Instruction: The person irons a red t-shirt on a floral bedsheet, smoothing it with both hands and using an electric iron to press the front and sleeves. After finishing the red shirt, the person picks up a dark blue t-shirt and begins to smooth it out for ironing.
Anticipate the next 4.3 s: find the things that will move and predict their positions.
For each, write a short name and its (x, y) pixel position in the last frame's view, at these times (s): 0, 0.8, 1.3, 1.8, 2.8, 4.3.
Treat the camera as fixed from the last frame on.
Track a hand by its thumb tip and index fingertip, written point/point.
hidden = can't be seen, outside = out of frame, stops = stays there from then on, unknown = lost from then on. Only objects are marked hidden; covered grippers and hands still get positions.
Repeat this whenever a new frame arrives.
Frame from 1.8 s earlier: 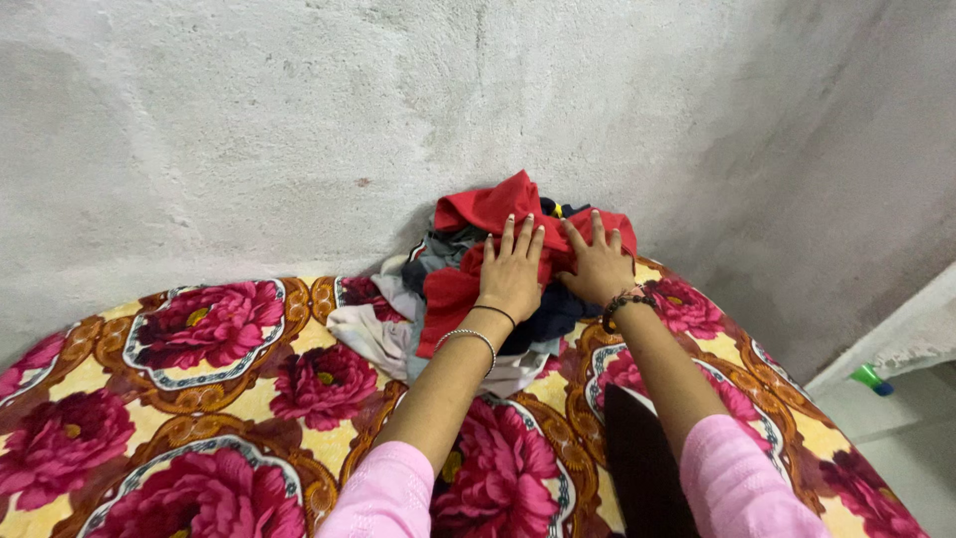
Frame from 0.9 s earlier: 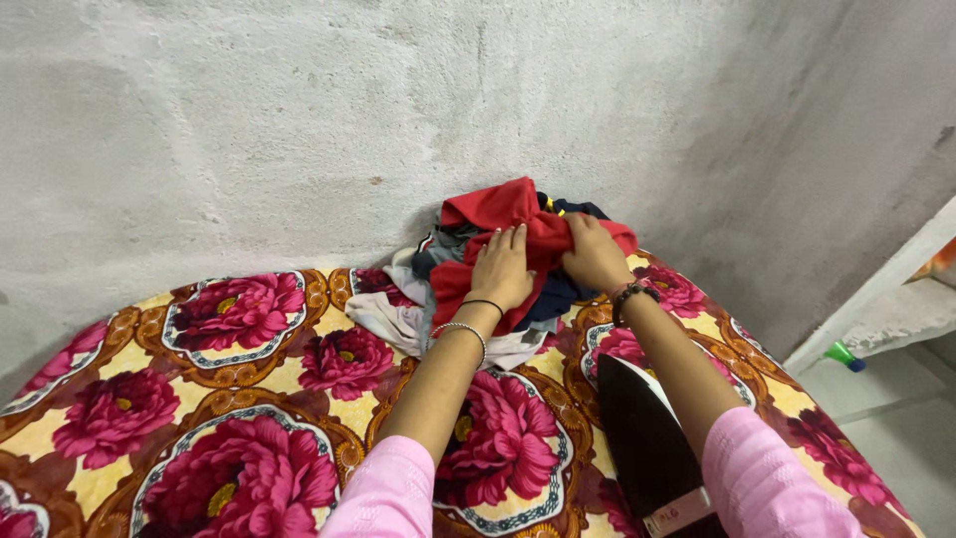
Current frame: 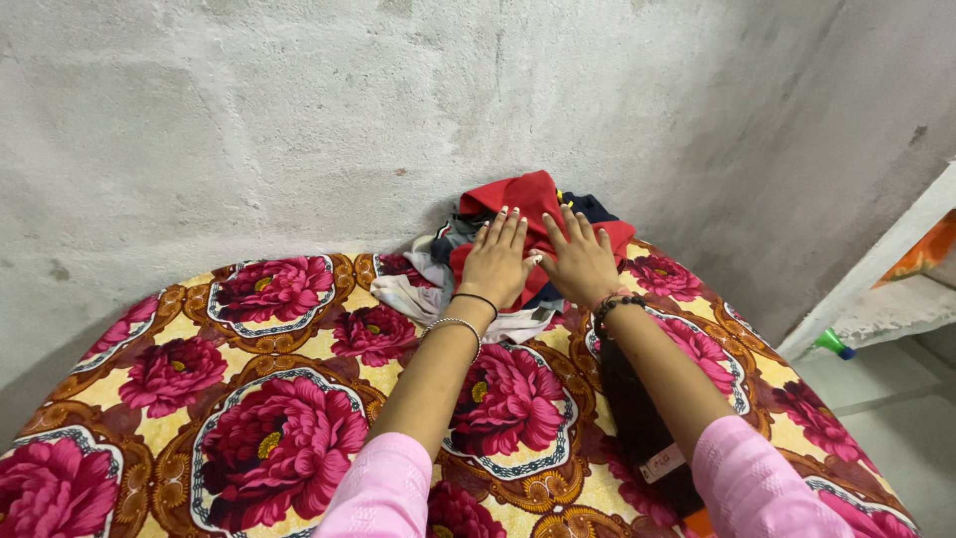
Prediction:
red printed t-shirt: (535, 227) (504, 230) (530, 234) (472, 347) outside outside
left hand: (537, 257)/(522, 217) (532, 291)/(536, 224) (554, 282)/(516, 204) (468, 350)/(475, 297) outside outside
right hand: (536, 254)/(547, 212) (570, 270)/(560, 216) (572, 219)/(554, 194) (488, 344)/(491, 253) outside (429, 487)/(430, 479)

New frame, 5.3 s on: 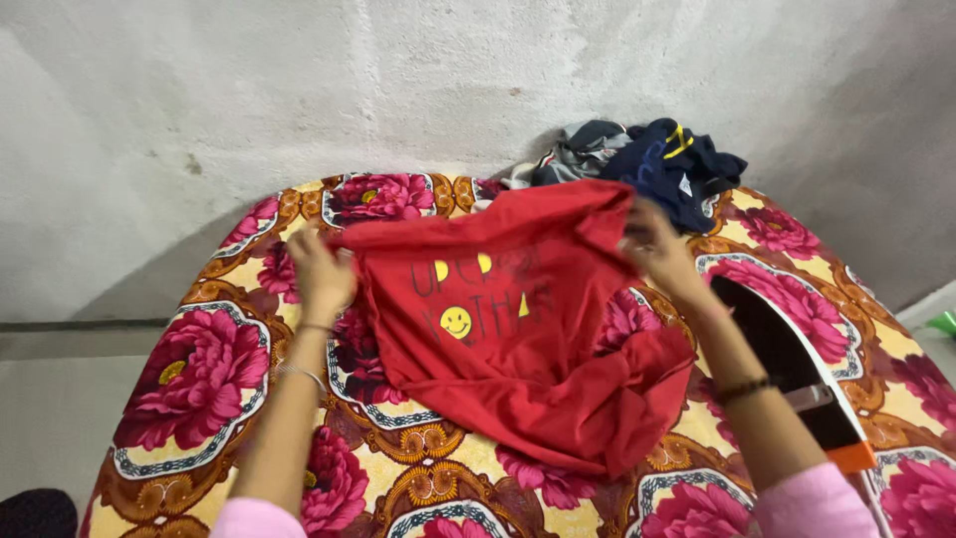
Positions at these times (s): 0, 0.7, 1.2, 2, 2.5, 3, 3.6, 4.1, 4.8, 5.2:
red printed t-shirt: (508, 321) (502, 355) (506, 392) (490, 448) (482, 376) (482, 352) (487, 333) (469, 309) (475, 317) (470, 309)
left hand: (346, 240)/(311, 209) (520, 464)/(535, 449) (442, 517)/(453, 471) (311, 488)/(305, 495) (349, 294)/(339, 275) (362, 233)/(365, 226) (407, 231)/(394, 217) (394, 206)/(379, 202) (328, 243)/(303, 250) (293, 223)/(282, 239)
right hand: (621, 245)/(625, 212) outside/(541, 497) (667, 512)/(653, 474) (627, 485)/(601, 432) (577, 282)/(585, 248) (629, 233)/(639, 218) (632, 212)/(637, 184) (516, 190)/(522, 189) (423, 236)/(420, 218) (374, 257)/(371, 236)

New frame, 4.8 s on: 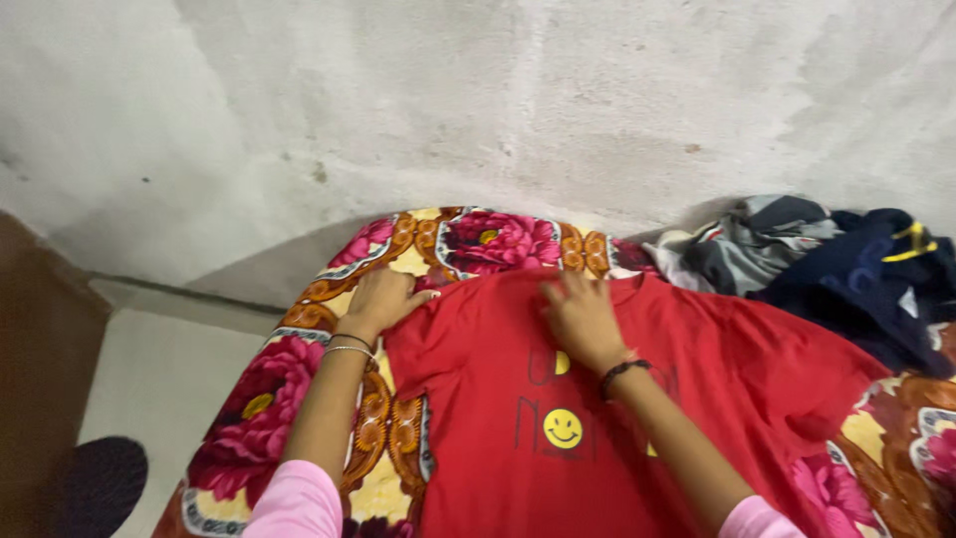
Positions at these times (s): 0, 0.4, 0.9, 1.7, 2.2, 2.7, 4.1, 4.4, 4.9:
red printed t-shirt: (597, 433) (596, 424) (599, 423) (612, 496) outside outside outside outside outside
left hand: (434, 297)/(405, 298) (402, 268)/(385, 281) (395, 276)/(377, 280) (389, 367)/(372, 373) (428, 423)/(404, 397) (410, 431)/(395, 431) outside outside outside
right hand: (548, 313)/(548, 290) (486, 328)/(486, 300) (487, 321)/(497, 284) (415, 450)/(410, 389) outside outside outside outside outside

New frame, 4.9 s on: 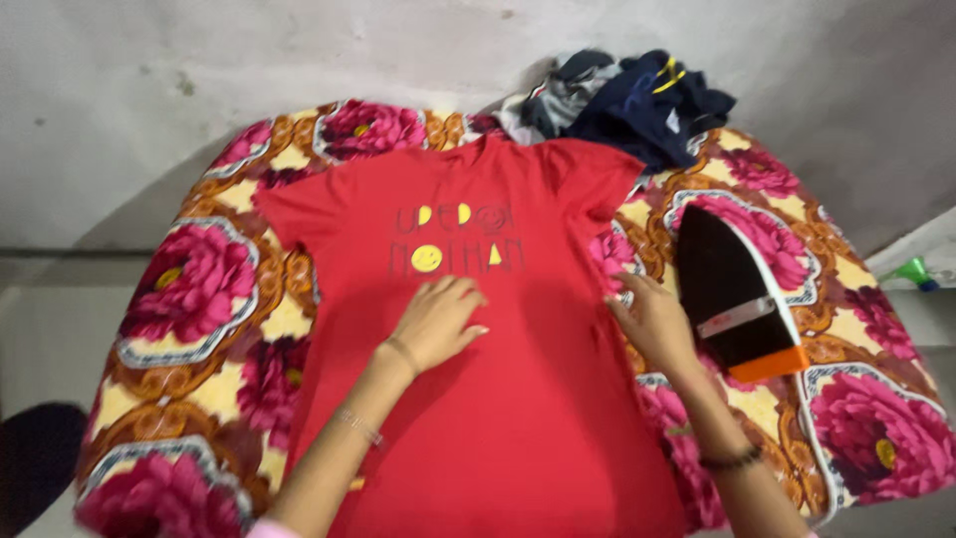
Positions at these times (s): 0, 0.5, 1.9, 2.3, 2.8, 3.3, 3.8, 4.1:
red printed t-shirt: (471, 336) (454, 271) (470, 250) (471, 246) (458, 236) (452, 244) (450, 252) (448, 261)
left hand: (483, 332)/(480, 307) (632, 160)/(644, 150) (627, 169)/(648, 138) (515, 136)/(528, 115) (504, 133)/(501, 127) (449, 142)/(441, 140) (424, 160)/(426, 141) (341, 154)/(329, 142)
right hand: (610, 301)/(619, 276) (606, 220)/(620, 213) (629, 219)/(631, 215) (577, 169)/(578, 145) (554, 164)/(560, 131) (505, 177)/(506, 144) (474, 169)/(492, 134) (442, 181)/(451, 144)

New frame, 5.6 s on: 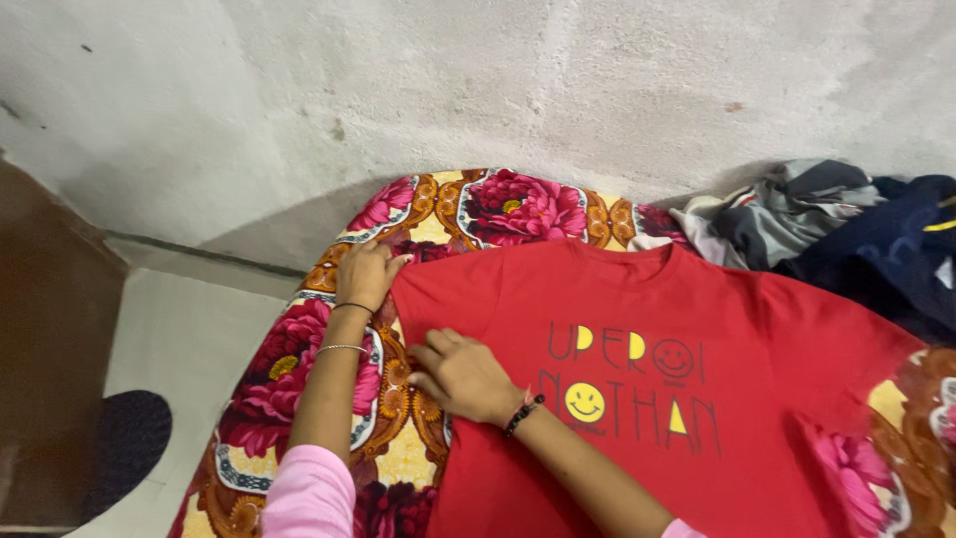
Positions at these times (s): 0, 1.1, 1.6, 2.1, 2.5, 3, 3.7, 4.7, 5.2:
red printed t-shirt: (627, 426) outside stops
white and orange electric iron: outside outside outside outside outside outside (778, 521) outside outside
left hand: (405, 261)/(386, 262) outside/(515, 529) outside outside outside outside outside/(670, 503) outside/(703, 525) outside/(468, 495)
right hand: (413, 379)/(413, 353) outside outside outside outside outside outside/(909, 482) outside outside/(745, 530)

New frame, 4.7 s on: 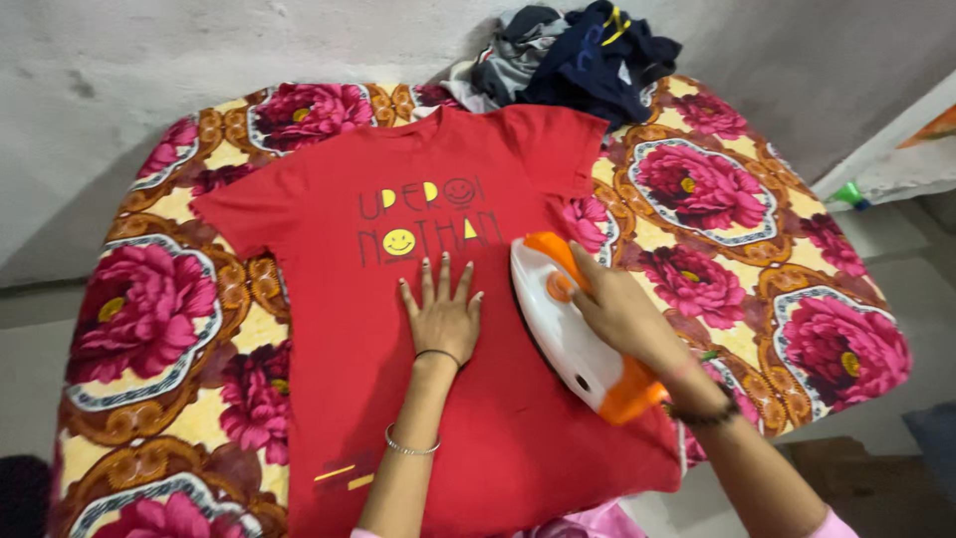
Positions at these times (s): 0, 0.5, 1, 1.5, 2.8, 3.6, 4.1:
white and orange electric iron: (583, 329) (482, 310) (397, 322) (432, 405) (637, 461) (595, 409) (465, 462)
left hand: (478, 295)/(466, 262) (349, 332)/(307, 303) (309, 342)/(270, 316) (297, 397)/(267, 395) (525, 405)/(497, 354) (465, 431)/(457, 397) (284, 431)/(250, 400)
right hand: (572, 292)/(575, 238) (453, 281)/(446, 227) (357, 304)/(336, 247) (405, 400)/(362, 335) (663, 467)/(641, 379) (607, 404)/(595, 333) (461, 479)/(415, 419)

